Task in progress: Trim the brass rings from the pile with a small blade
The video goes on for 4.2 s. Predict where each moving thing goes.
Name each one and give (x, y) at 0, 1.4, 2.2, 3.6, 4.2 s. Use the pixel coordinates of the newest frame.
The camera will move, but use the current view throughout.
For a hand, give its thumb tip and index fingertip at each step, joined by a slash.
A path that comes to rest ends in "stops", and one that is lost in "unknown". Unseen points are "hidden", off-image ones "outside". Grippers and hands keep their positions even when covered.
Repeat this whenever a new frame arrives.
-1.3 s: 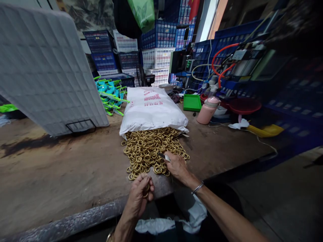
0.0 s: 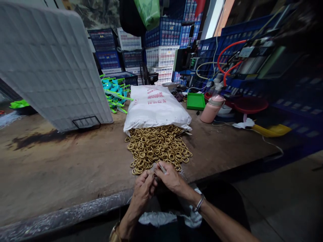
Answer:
small blade with white handle: (162, 167) (153, 156) (158, 154) (167, 174) (169, 182)
handful of brass rings: hidden (143, 200) (140, 188) hidden hidden
left hand: (154, 172)/(155, 181) (146, 181)/(150, 187) (143, 174)/(141, 177) (161, 181)/(160, 185) (167, 179)/(166, 186)
right hand: (155, 169)/(157, 173) (159, 159)/(156, 156) (156, 156)/(155, 157) (159, 176)/(162, 182) (170, 184)/(167, 186)

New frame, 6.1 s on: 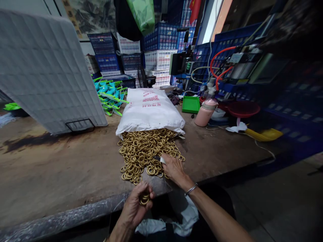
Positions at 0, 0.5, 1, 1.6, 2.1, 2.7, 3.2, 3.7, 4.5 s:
small blade with white handle: (160, 159) (163, 169) (158, 175) (160, 173) (153, 182) (160, 166) (157, 165) (151, 178) (155, 177)
handful of brass rings: (144, 198) hidden hidden hidden hidden (144, 206) (141, 201) hidden hidden
left hand: (147, 182)/(146, 187) (151, 175)/(151, 173) (152, 181)/(153, 185) (150, 179)/(152, 186) (149, 179)/(148, 185) (148, 188)/(150, 195) (143, 184)/(146, 186) (145, 179)/(146, 186) (145, 182)/(146, 189)
right hand: (165, 162)/(162, 161) (157, 168)/(158, 172) (151, 175)/(155, 180) (154, 172)/(155, 179) (159, 188)/(153, 184) (166, 170)/(163, 168) (162, 167)/(160, 166) (151, 180)/(149, 179) (147, 176)/(150, 184)

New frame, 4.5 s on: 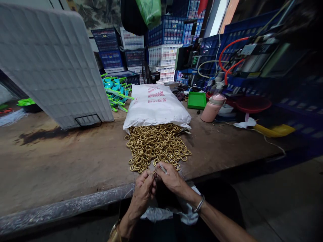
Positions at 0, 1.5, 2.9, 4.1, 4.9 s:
small blade with white handle: (163, 169) (167, 156) (163, 166) (161, 172) (159, 172)
handful of brass rings: hidden (145, 193) (145, 180) hidden hidden
left hand: (154, 172)/(155, 180) (148, 176)/(151, 181) (155, 172)/(156, 177) (153, 170)/(153, 178) (150, 174)/(151, 182)
right hand: (156, 167)/(158, 174) (171, 158)/(170, 156) (156, 167)/(159, 175) (160, 172)/(159, 176) (165, 179)/(157, 175)

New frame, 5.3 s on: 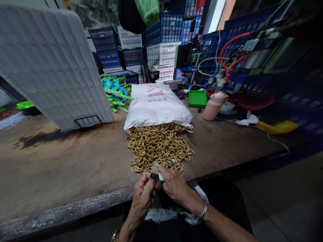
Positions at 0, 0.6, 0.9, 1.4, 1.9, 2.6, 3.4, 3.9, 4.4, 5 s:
small blade with white handle: (158, 177) (195, 151) (188, 148) (189, 148) (182, 156) (169, 168) (166, 170) (168, 172) (161, 176) (194, 157)
left hand: (154, 178)/(155, 186) (158, 182)/(161, 190) (169, 200)/(167, 210) (164, 194)/(162, 196) (174, 189)/(176, 192) (160, 171)/(161, 178) (159, 174)/(160, 184) (157, 172)/(157, 179) (157, 174)/(157, 180) (163, 184)/(165, 188)
right hand: (168, 181)/(160, 175) (194, 152)/(192, 152) (188, 149)/(188, 149) (189, 150)/(189, 151) (183, 159)/(179, 154) (163, 168)/(163, 175) (160, 172)/(161, 177) (163, 171)/(162, 176) (169, 180)/(162, 176) (195, 161)/(190, 159)

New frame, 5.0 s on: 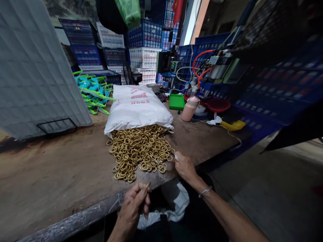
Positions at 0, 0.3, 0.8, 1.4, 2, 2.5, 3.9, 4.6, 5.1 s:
small blade with white handle: (175, 156) (172, 156) (171, 155) (154, 168) (150, 171) (145, 168) (146, 167) (141, 152) (145, 163)
handful of brass rings: (148, 186) (143, 188) (140, 194) hidden hidden hidden (133, 184) (124, 200) hidden
brass ring: hidden hidden hidden (147, 179) (142, 179) (137, 178) hidden hidden hidden
left hand: (147, 187)/(149, 192) (146, 184)/(147, 189) (142, 180)/(143, 187) (147, 182)/(148, 175) (145, 180)/(146, 183) (137, 179)/(139, 185) (131, 184)/(133, 194) (126, 183)/(130, 179) (133, 169)/(135, 171)
right hand: (176, 160)/(172, 159) (172, 157)/(172, 157) (173, 158)/(171, 157) (149, 174)/(148, 175) (142, 173)/(146, 178) (138, 168)/(140, 177) (152, 171)/(147, 169) (146, 154)/(143, 152) (139, 164)/(139, 167)

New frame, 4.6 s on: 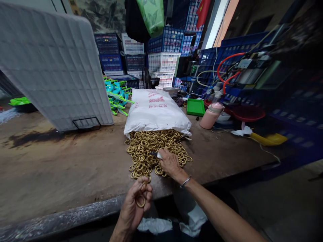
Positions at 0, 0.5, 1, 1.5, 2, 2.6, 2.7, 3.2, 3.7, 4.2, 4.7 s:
small blade with white handle: (157, 155) (161, 167) (159, 168) (157, 175) (194, 159) (193, 157) (193, 165) (191, 181) (184, 185) (176, 193) (169, 195)
handful of brass rings: (140, 199) hidden hidden hidden (157, 198) (170, 203) hidden hidden hidden hidden hidden
left hand: (143, 183)/(147, 180) (150, 171)/(151, 173) (153, 171)/(154, 181) (156, 171)/(155, 181) (161, 182)/(163, 187) (174, 184)/(174, 192) (178, 184)/(177, 188) (189, 189)/(190, 195) (180, 188)/(179, 198) (170, 188)/(169, 196) (169, 195)/(168, 206)
right hand: (162, 158)/(159, 155) (155, 167)/(155, 170) (154, 167)/(156, 173) (163, 180)/(158, 179) (194, 162)/(190, 161) (194, 161)/(192, 160) (192, 167)/(190, 165) (186, 180)/(187, 186) (179, 184)/(180, 188) (177, 195)/(173, 196) (178, 200)/(171, 196)

